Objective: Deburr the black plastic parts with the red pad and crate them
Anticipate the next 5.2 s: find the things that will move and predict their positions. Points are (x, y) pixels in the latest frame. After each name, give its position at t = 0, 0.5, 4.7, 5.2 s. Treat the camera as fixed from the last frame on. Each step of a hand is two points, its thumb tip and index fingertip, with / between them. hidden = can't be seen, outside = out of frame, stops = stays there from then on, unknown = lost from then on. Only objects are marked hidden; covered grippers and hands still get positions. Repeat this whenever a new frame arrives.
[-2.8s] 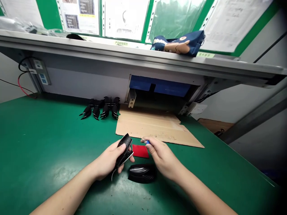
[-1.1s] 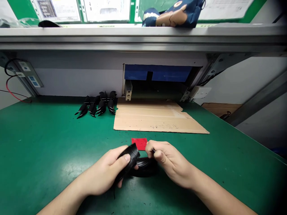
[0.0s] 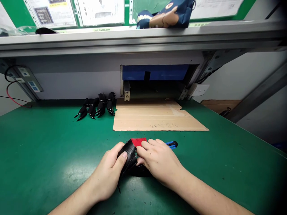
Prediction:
right hand: (135, 156)/(143, 156) (150, 155)/(156, 165) unknown

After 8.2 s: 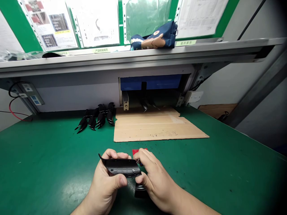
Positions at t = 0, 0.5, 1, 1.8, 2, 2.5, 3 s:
blue utility knife: hidden (155, 167) (162, 155) (166, 159) (168, 158) hidden hidden
long curved black plastic shell: (120, 167) (114, 154) (127, 171) (110, 162) (109, 163) (109, 164) (109, 165)
long curved black plastic shell: (141, 191) (141, 191) (137, 193) (122, 159) (122, 160) (123, 164) (124, 164)
left hand: (124, 177)/(114, 159) (115, 150)/(112, 146) (140, 181)/(140, 172) (122, 163)/(117, 149) (121, 165)/(117, 150) (123, 172)/(119, 154) (121, 171)/(117, 154)
right hand: (141, 179)/(135, 169) (152, 197)/(151, 175) (147, 174)/(143, 180) (140, 176)/(136, 161) (142, 175)/(139, 163) (141, 180)/(148, 177) (148, 180)/(141, 173)

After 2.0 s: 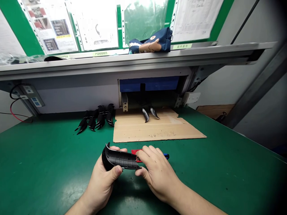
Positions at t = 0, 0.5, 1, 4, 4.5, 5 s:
blue utility knife: (165, 156) hidden hidden hidden (179, 132) (190, 134)
black plastic sprue with molded parts: (150, 113) (150, 113) (150, 113) hidden (148, 115) (143, 121)
left hand: (120, 164)/(116, 149) (121, 170)/(118, 153) (120, 169)/(116, 153) unknown
right hand: (139, 172)/(138, 162) (138, 177)/(146, 175) (144, 176)/(139, 171) unknown

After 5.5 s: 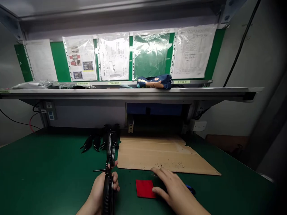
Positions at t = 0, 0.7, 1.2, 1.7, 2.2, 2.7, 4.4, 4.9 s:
red abrasive pad: (145, 189) (137, 191) (138, 197) (136, 199) (140, 192) (148, 196) (152, 187) (152, 187)
black plastic sprue with molded parts: (109, 170) (123, 190) (125, 194) (123, 193) (125, 192) (124, 193) hidden (139, 182)
left hand: (113, 163)/(119, 160) (131, 190)/(130, 213) (133, 189)/outside (133, 189)/outside (133, 191)/outside (131, 187)/(142, 187) outside (139, 193)/(133, 201)
right hand: (153, 183)/(151, 169) (142, 198)/(134, 182) (145, 198)/(133, 189) (146, 200)/(134, 192) (149, 195)/(137, 188) (155, 196)/(142, 198) unknown

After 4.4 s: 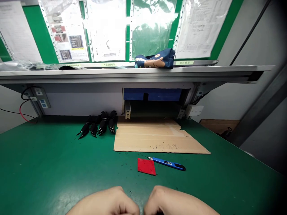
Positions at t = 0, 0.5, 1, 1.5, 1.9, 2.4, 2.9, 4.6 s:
black plastic sprue with molded parts: hidden (135, 162) (129, 160) (134, 191) (121, 156) (129, 169) (126, 183) hidden
long curved black plastic shell: hidden (148, 167) (151, 189) (140, 184) (140, 184) hidden hidden hidden
long curved black plastic shell: hidden (149, 192) (115, 193) (153, 211) (153, 211) (153, 211) hidden hidden
pair of short black plastic shells: hidden hidden hidden hidden (169, 163) (143, 184) (145, 194) (136, 186)
left hand: (134, 214)/outside (134, 172)/(129, 179) (122, 157)/(118, 167) (131, 179)/(125, 193) (121, 156)/(121, 165) (136, 175)/(125, 158) (132, 171)/(127, 179) (135, 178)/(147, 182)

